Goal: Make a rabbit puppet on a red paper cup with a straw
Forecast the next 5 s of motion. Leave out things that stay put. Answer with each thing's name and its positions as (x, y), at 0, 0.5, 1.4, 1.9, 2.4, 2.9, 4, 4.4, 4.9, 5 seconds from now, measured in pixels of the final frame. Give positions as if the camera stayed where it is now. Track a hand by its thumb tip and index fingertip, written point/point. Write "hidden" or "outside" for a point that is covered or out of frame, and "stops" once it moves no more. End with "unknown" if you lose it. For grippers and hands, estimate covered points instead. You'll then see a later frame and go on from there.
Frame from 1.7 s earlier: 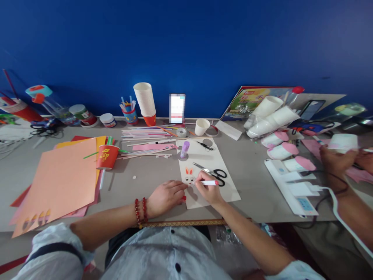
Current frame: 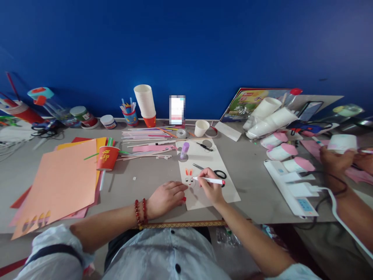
white marker with red end: (210, 180) (208, 181) (209, 184) (209, 184) (209, 184) (210, 184) (209, 183) (203, 184) stops
right hand: (200, 176)/(201, 179) (198, 177)/(199, 180) (200, 182)/(202, 187) (199, 182)/(202, 187) (199, 182)/(202, 187) (200, 181)/(203, 187) (199, 181)/(200, 184) (195, 183)/(197, 187) stops

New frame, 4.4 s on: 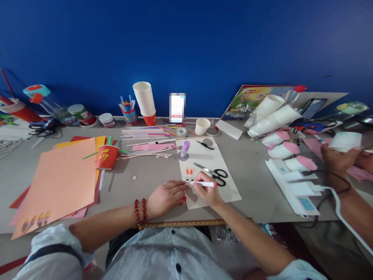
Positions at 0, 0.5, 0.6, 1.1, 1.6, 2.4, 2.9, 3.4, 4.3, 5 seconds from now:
white marker with red end: (204, 184) (203, 184) (203, 184) (203, 184) (203, 184) (203, 184) (203, 184) (205, 184) (212, 180) (211, 192)
red marker cap: (185, 199) (185, 199) (185, 199) (185, 199) (185, 199) (185, 199) (185, 199) (185, 199) (184, 199) (177, 186)
left hand: (186, 202)/(185, 198) (186, 201)/(185, 198) (186, 201)/(185, 198) (186, 202)/(184, 198) (186, 201)/(185, 198) (186, 202)/(185, 199) (186, 201)/(185, 198) (186, 202)/(185, 198) (186, 202)/(187, 196) (179, 188)/(180, 189)
right hand: (195, 182)/(198, 186) (195, 182)/(197, 186) (195, 182)/(197, 186) (195, 182)/(197, 186) (194, 182)/(197, 187) (196, 182)/(198, 186) (196, 182)/(198, 186) (197, 181)/(199, 186) (204, 177)/(206, 181) (199, 188)/(201, 190)

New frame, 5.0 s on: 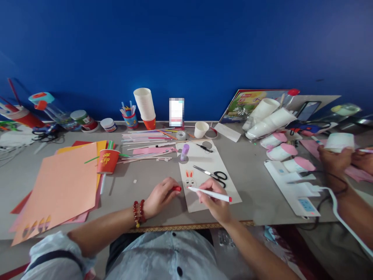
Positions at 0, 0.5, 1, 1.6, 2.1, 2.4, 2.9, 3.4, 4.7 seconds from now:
white marker with red end: (210, 194) (204, 213) (199, 177) (195, 152) stops
red marker cap: (178, 189) (180, 207) (182, 219) hidden hidden hidden hidden hidden hidden
paper rabbit face: (190, 182) (190, 182) (190, 182) (190, 182) (189, 183) (189, 183) (191, 184) (183, 183) (183, 175)
red paper cup with green straws: (108, 161) (108, 161) (108, 161) (108, 161) (108, 161) (108, 161) (108, 161) (108, 161) (146, 182)
left hand: (179, 191)/(180, 192) (183, 210)/(182, 207) (185, 225)/(182, 219) (179, 189)/(180, 181) (190, 192)/(186, 177) (189, 191)/(186, 178) (186, 187)/(186, 181) (176, 180)/(177, 179) (152, 187)/(134, 167)
right hand: (199, 190)/(201, 192) (192, 206)/(191, 212) unknown

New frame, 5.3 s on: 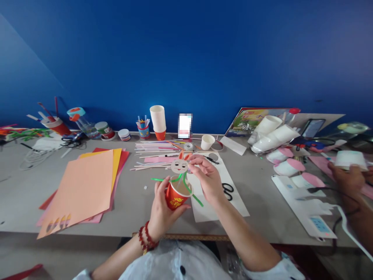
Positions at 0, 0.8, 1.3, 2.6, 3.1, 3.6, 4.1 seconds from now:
paper rabbit face: (180, 166) (176, 172) (186, 164) (175, 179) (171, 181) (185, 208) hidden
red paper cup with green straws: (177, 194) (181, 205) (177, 194) (167, 188) stops
thin roll of tape: (217, 145) (217, 145) (217, 145) (217, 145) (227, 144) (204, 186) (201, 197)
left hand: (186, 203)/(167, 177) (180, 184)/(182, 175) (176, 175)/(177, 176) (173, 176)/(180, 169) (178, 178)/(182, 180) (192, 200)/(199, 194) (190, 189)/(193, 188)
right hand: (190, 166)/(190, 167) (185, 169)/(184, 170) (194, 164)/(193, 166) (222, 154)/(217, 151) (229, 152)/(226, 151) (213, 205)/(206, 203) (215, 204)/(209, 206)

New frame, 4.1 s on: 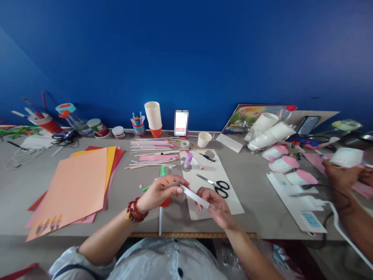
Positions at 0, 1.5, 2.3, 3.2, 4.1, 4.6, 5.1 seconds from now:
paper rabbit face: hidden hidden hidden (176, 193) (177, 193) (148, 164) (165, 167)
thin roll of tape: (195, 197) (184, 175) (207, 182) (227, 175) stops
left hand: (184, 188)/(188, 187) (183, 186)/(182, 187) (185, 191)/(189, 186) (169, 174)/(188, 186) (170, 175)/(190, 191) (160, 166)/(156, 165) (164, 169)/(163, 167)
right hand: (210, 204)/(204, 205) (193, 190)/(191, 191) (211, 189)/(213, 173) (182, 192)/(184, 195) (183, 192)/(185, 196) (186, 184)/(187, 187) (170, 169)/(172, 170)

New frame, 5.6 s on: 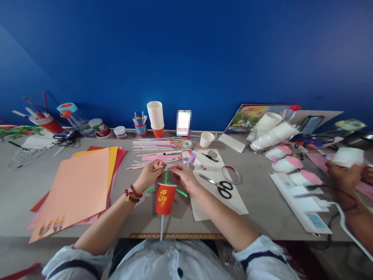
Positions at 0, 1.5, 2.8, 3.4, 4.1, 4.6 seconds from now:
paper rabbit face: (166, 166) (158, 163) (152, 168) (148, 171) (176, 171) (178, 173)
purple glue stick: (191, 161) (191, 161) (214, 174) (189, 170) (193, 187) (191, 188)
purple glue stick cap: hidden hidden (155, 163) (156, 174) stops
left hand: (166, 169)/(166, 166) (165, 164)/(165, 163) (154, 169)/(148, 178) (151, 170)/(151, 177) (171, 177)/(172, 185) (172, 180)/(173, 187)
right hand: (169, 168)/(171, 170) (190, 167)/(195, 171) (216, 168)/(210, 166) (190, 172)/(186, 168) (186, 188)/(185, 180) (184, 187)/(183, 180)

